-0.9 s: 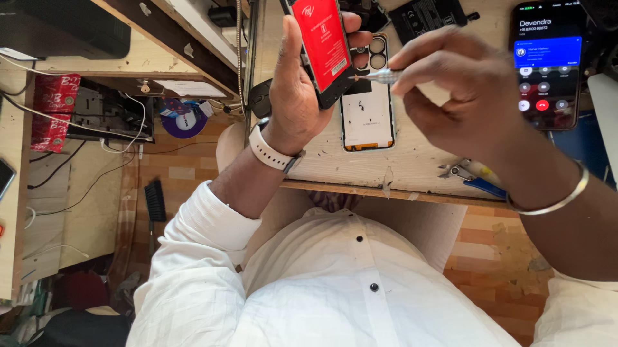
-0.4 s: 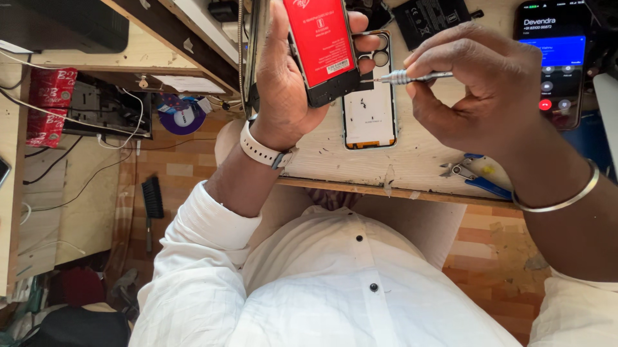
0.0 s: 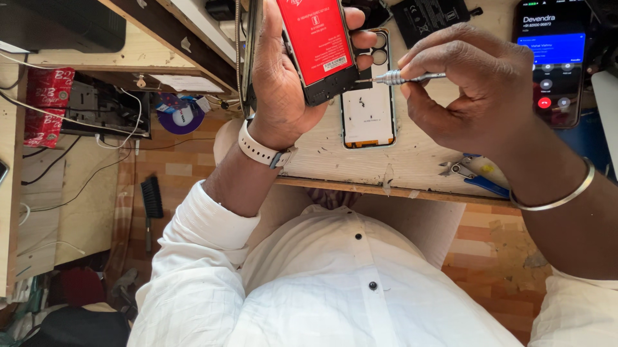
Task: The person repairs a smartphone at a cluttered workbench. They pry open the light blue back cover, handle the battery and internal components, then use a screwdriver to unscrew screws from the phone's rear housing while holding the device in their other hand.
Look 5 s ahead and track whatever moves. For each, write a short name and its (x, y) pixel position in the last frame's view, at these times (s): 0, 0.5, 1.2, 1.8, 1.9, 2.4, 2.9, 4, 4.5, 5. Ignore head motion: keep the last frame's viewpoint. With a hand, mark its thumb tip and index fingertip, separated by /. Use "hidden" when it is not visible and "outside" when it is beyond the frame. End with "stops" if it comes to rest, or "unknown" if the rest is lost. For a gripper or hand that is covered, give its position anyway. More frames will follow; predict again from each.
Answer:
black smartphone with red battery: (318, 37) (321, 38) (325, 40) (329, 34) (330, 30) (352, 46) (333, 36) stops
silver precision screwdriver: (403, 77) (398, 72) (402, 72) (401, 69) (407, 59) (408, 76) (392, 89) (391, 87) stops
left hand: (256, 9)/(336, 16) (262, 15)/(338, 17) (277, 18)/(352, 30) (282, 14)/(354, 16) (283, 10)/(350, 5) (316, 14)/(372, 24) (280, 11)/(350, 11) (288, 19)/(351, 21) (282, 18)/(344, 13) (283, 19)/(343, 15)
right hand: (410, 76)/(414, 73) (405, 77)/(408, 74) (389, 92)/(396, 57) (401, 69)/(405, 61) (416, 66)/(413, 71) (413, 79)/(410, 79) (394, 94)/(400, 91) (393, 87)/(390, 76) (397, 84)/(397, 67) (399, 90)/(399, 73)

